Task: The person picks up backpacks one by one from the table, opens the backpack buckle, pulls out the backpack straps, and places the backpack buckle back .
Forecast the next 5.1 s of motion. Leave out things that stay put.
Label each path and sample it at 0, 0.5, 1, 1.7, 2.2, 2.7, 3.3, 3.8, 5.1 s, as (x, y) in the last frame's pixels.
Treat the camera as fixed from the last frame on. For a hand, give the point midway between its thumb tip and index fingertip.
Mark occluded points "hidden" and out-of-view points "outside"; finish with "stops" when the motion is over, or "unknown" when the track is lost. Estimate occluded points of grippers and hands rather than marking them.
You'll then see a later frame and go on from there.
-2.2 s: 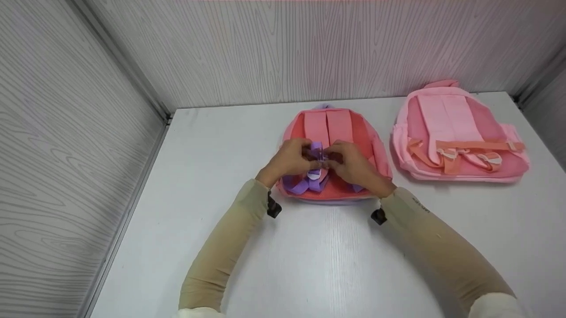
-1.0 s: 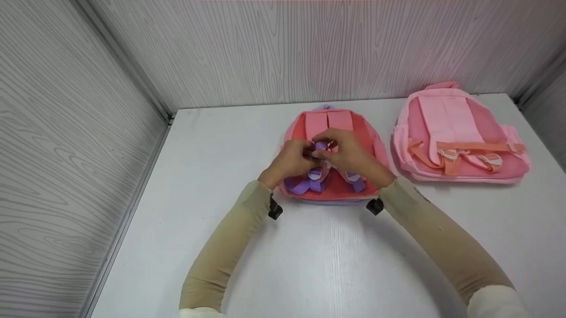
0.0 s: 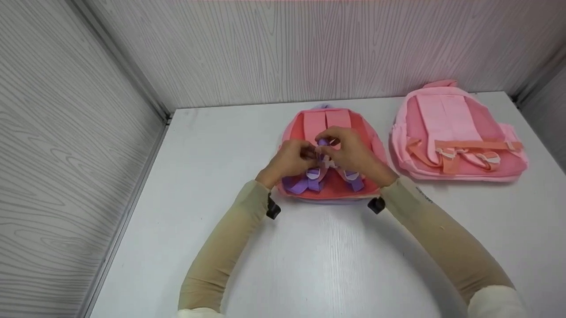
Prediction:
purple backpack chest strap: (323, 146) (326, 146) (330, 147) (346, 143) (350, 147) (351, 150) (354, 152) (355, 151) (360, 151)
white strap slider buckle: hidden (319, 155) (319, 157) (319, 157) (321, 157) (323, 157) (324, 157) (328, 156) (341, 154)
left hand: (316, 155) (316, 157) (318, 156) (319, 156) (319, 156) (322, 157) (324, 156) (327, 155) (340, 153)
right hand: (313, 141) (318, 140) (327, 139) (349, 133) (362, 135) (371, 138) (376, 140) stops

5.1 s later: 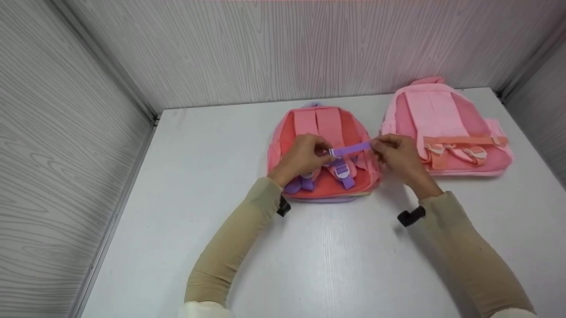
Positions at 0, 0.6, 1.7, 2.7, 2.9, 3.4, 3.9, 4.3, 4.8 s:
purple backpack chest strap: (350, 149) (351, 148) (360, 149) (362, 149) (363, 149) (363, 151) (363, 152) (361, 155) hidden
white strap slider buckle: (332, 153) (336, 151) (351, 150) (359, 149) (362, 149) (366, 149) (369, 151) (367, 153) hidden
left hand: (330, 151) (336, 149) (351, 148) (358, 145) (360, 145) (366, 145) (368, 147) (367, 149) unknown

